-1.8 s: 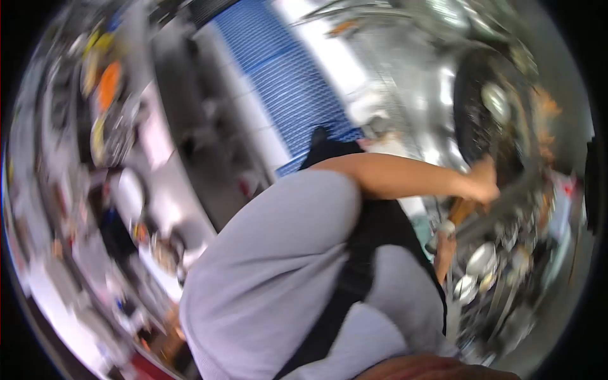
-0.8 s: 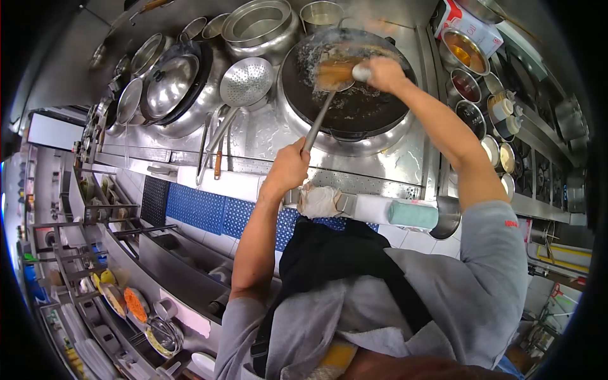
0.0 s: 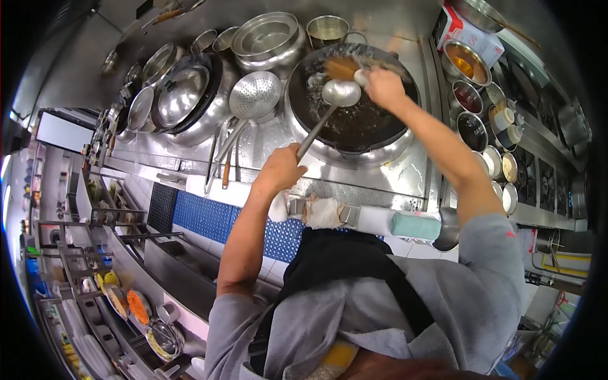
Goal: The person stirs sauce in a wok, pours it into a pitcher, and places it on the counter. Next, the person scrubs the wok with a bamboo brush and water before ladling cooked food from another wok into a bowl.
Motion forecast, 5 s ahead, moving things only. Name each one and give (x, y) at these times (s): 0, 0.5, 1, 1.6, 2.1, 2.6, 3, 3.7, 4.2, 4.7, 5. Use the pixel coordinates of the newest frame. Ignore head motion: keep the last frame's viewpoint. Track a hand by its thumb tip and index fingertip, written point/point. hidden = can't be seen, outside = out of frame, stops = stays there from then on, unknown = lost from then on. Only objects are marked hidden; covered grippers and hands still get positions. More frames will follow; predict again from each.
bamboo wok brush: (349, 71) (356, 75) (338, 100) (344, 93) (345, 86) (357, 76) (370, 37) (387, 45) (355, 68) (352, 98) (343, 88)
long steel ladle with wooden grip: (318, 127) (312, 124) (315, 130) (313, 123) (320, 121) (315, 135) (299, 135) (308, 150) (304, 159) (381, 171) (404, 161)
left hand: (299, 160)/(296, 151) (298, 153)/(304, 155) (298, 158)/(310, 161) (289, 160)/(278, 158) (308, 156)/(301, 164) (302, 167)/(303, 172) (268, 193)/(265, 189) (311, 204)/(314, 192) (285, 218)/(283, 202) (363, 208)/(366, 188) (394, 214)/(394, 185)
right hand: (368, 91)/(364, 82) (375, 90)/(376, 78) (367, 99)/(362, 88) (368, 94)/(364, 87) (373, 93)/(373, 81) (378, 89)/(373, 77) (406, 72)/(404, 53) (412, 60)/(416, 41) (392, 85)/(387, 71) (370, 95)/(373, 92) (365, 97)/(363, 89)

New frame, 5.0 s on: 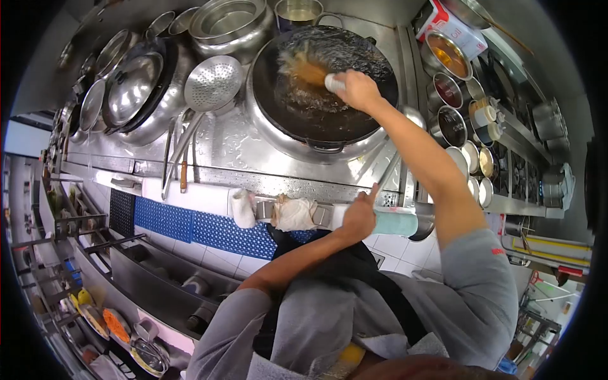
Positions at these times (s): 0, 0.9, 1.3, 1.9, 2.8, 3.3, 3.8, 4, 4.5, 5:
bamboo wok brush: (318, 76) (295, 59) (379, 118) (321, 57) (307, 76) (375, 63) (305, 56) (287, 102) (329, 125) (350, 74)
long steel ladle with wooden grip: (391, 165) (416, 195) stops
left hand: (373, 216)/(373, 185) (334, 159)/(331, 153) (345, 151)/(336, 156) (345, 150)/(336, 154) (235, 269)/(234, 271) (344, 156)/(336, 150) (346, 151)/(338, 154) (342, 157)/(340, 150) (341, 154)/(335, 151) (344, 150)/(337, 155)
right hand: (343, 87)/(340, 78) (305, 78)/(308, 68) (404, 128)/(401, 118) (343, 67)/(345, 65) (328, 87)/(327, 77) (383, 75)/(384, 71) (317, 79)/(319, 69) (319, 114)/(317, 97) (361, 131)/(358, 115) (364, 79)/(363, 73)

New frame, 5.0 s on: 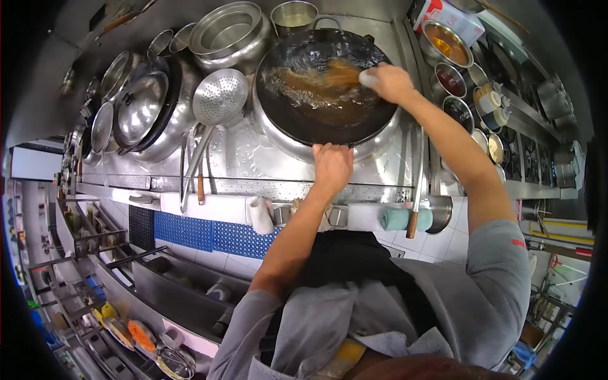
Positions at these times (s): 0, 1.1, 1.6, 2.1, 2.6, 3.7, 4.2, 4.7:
large black wok: (327, 88) (330, 88) (334, 103) (337, 114) (326, 101) (328, 87) stops
bamboo wok brush: (351, 75) (313, 79) (418, 182) (398, 200) stops
long steel ladle with wooden grip: (420, 169) (420, 169) (420, 169) (417, 177) (429, 166) (246, 27) (241, 39) (301, 48)
left hand: (352, 152)/(346, 157) (356, 154)/(344, 159) (362, 183)/(350, 186) (355, 210)/(340, 218) (344, 207)/(329, 221) (347, 156)/(339, 161) (296, 112)/(296, 112) (273, 9)/(279, 14)
right hand: (366, 80)/(364, 73) (341, 91)/(338, 80) (420, 215)/(428, 201) (413, 219)/(420, 209) (427, 207)/(430, 209) (278, 57)/(273, 41) (266, 47)/(267, 48) (322, 101)/(317, 86)

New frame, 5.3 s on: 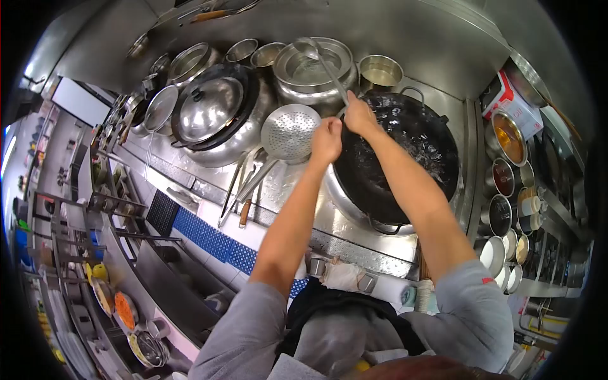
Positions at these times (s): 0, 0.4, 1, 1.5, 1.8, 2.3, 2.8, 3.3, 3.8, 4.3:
large black wok: (397, 159) (397, 159) (397, 159) (407, 183) (406, 175) (398, 164) (396, 164) (395, 164) (394, 167) (389, 168)
bamboo wok brush: (425, 279) (425, 279) (425, 279) (425, 279) (432, 272) (433, 160) (389, 154) (431, 139) (389, 164) (438, 139)
long steel ladle with wooden grip: (332, 78) (337, 92) (434, 176) (468, 254) (459, 258) stops
left hand: (339, 122)/(335, 121) (354, 152)/(358, 149) (373, 130)/(378, 131) (405, 229)/(390, 232) stops
right hand: (349, 112)/(351, 98) (351, 102)/(352, 106) (442, 246)/(449, 216) (445, 293)/(460, 279) (419, 297)/(437, 283) (439, 175)/(437, 168) (405, 168)/(407, 159) (445, 154)/(446, 146) (406, 180)/(407, 165) (454, 152)/(452, 142)

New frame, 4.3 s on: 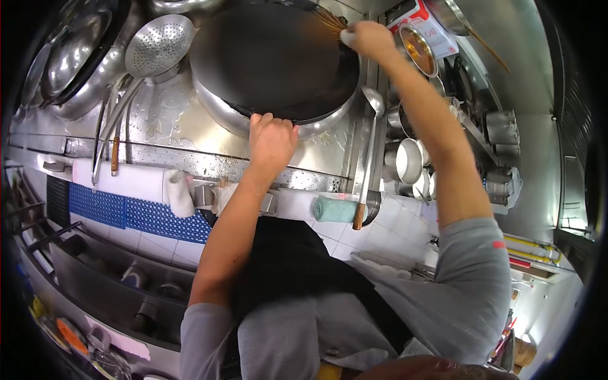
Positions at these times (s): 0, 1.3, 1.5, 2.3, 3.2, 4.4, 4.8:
large black wok: (275, 63) (296, 59) (289, 57) (292, 57) (289, 55) (298, 85) (263, 68)
bamboo wok brush: (337, 28) (319, 60) (260, 41) (278, 66) (327, 30) (372, 161) (374, 161)
left hand: (297, 129)/(286, 134) (298, 131)/(285, 136) (300, 130)/(286, 137) (298, 135)/(292, 129) (295, 132)/(285, 129) (304, 197)/(277, 208) (288, 188)/(265, 208)
right hand: (358, 42)/(355, 33) (336, 68)/(337, 56) (274, 61)/(280, 47) (311, 84)/(308, 70) (341, 51)/(339, 45) (380, 191)/(387, 177) (379, 193)/(385, 180)

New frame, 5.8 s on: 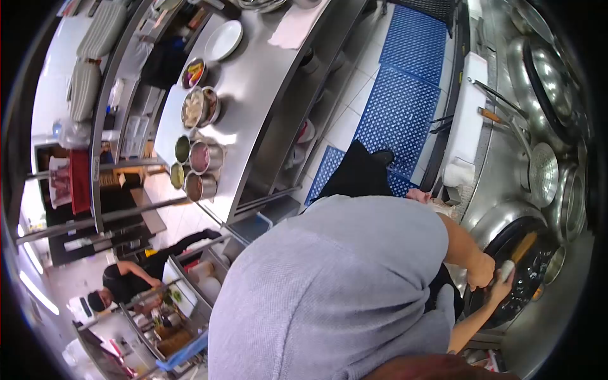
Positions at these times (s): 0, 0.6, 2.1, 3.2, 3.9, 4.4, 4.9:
large black wok: (513, 272) (507, 273) (515, 289) (518, 300) (516, 286) (514, 289) (515, 292)
bamboo wok brush: (515, 258) (501, 283) (515, 309) (477, 328) (530, 282) (511, 311) (531, 284)
left hand: (471, 289)/(474, 282) (471, 290)/(474, 282) (476, 287)/(477, 281) (485, 289)/(491, 287) (474, 286)/(475, 277) (475, 291)/(474, 278) (479, 289)/(478, 278)
right hand: (501, 277)/(510, 273) (498, 301)/(509, 295) (498, 313)/(501, 316) (466, 348)/(480, 336) (507, 285)/(521, 285) (495, 320)/(501, 320) (506, 284)/(520, 283)

